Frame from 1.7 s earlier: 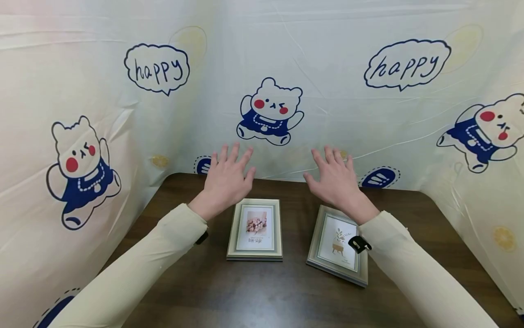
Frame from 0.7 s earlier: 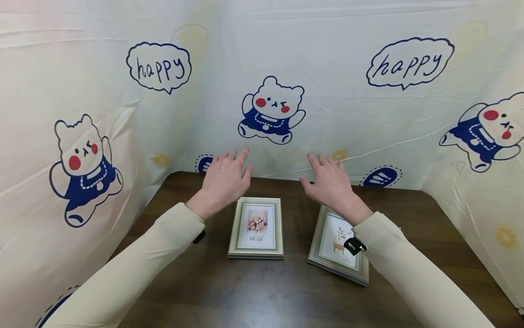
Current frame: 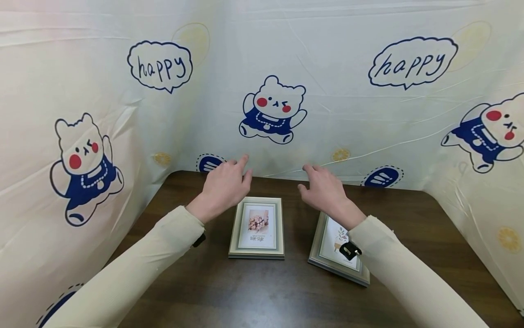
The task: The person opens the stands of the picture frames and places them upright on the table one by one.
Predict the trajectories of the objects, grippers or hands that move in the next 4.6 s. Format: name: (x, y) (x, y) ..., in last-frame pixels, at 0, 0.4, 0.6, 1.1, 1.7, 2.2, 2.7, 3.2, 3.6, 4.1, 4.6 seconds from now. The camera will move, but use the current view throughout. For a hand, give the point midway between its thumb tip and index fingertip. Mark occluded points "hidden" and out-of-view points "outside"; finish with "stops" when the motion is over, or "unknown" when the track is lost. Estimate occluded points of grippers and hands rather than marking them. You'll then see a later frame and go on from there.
left hand: (242, 164) (242, 170) (241, 172) (237, 178) (231, 191) (230, 197) (229, 208) (228, 224) (228, 234) stops
right hand: (294, 177) (293, 179) (292, 180) (289, 184) (283, 188) (281, 191) (279, 195) (277, 198) (275, 203) (272, 209) (270, 211)

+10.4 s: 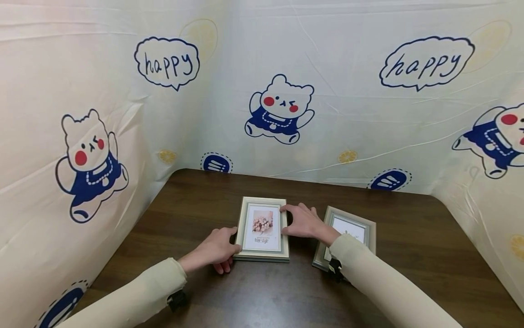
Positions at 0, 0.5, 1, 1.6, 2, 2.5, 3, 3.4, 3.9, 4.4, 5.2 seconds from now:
cream picture frame with pink flower print: (263, 227) (262, 226) (263, 223) (263, 218) (263, 215) (263, 212) (263, 210) (262, 208) (262, 205) stops
left hand: (230, 239) (230, 238) (229, 235) (231, 229) (231, 227) (231, 225) (230, 223) stops
right hand: (273, 221) (274, 220) (275, 217) (276, 211) (275, 208) (276, 205) (275, 202) (275, 200) (275, 198) stops

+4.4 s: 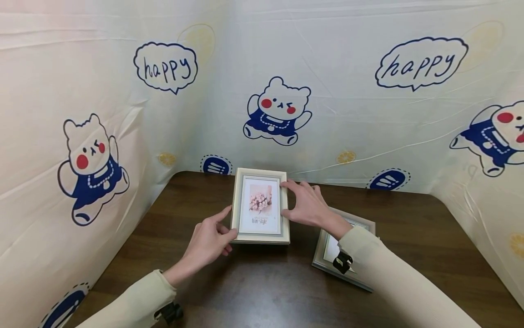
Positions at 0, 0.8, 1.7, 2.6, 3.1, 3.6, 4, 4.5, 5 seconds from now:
left hand: (226, 219) (226, 222) (227, 224) (229, 225) (230, 225) (230, 226) (231, 227) stops

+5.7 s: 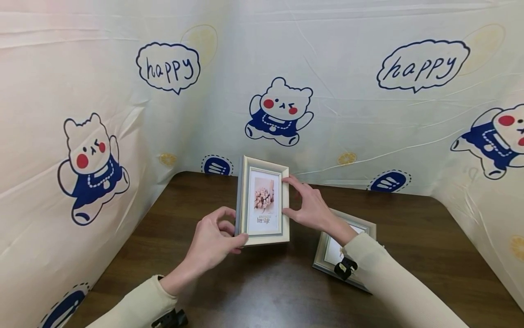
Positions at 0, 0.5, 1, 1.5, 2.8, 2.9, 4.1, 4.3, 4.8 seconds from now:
left hand: (237, 229) (238, 229) (241, 231) (240, 231) (242, 231) (242, 231) (244, 235) stops
right hand: (275, 195) (275, 196) (276, 196) (281, 190) (257, 171) (256, 170) (246, 167) stops

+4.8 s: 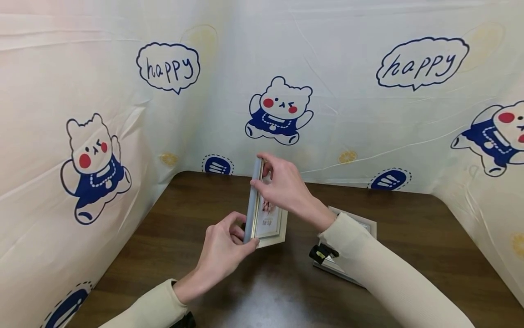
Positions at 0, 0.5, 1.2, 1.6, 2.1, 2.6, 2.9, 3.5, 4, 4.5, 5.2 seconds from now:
left hand: (247, 233) (250, 233) (254, 232) (255, 232) (257, 232) (258, 232) (259, 231) (258, 231) (259, 230) (259, 228) (245, 203)
right hand: (246, 169) (248, 168) (253, 167) (253, 166) (250, 167) (253, 165) (255, 164) (256, 163) (257, 161) stops

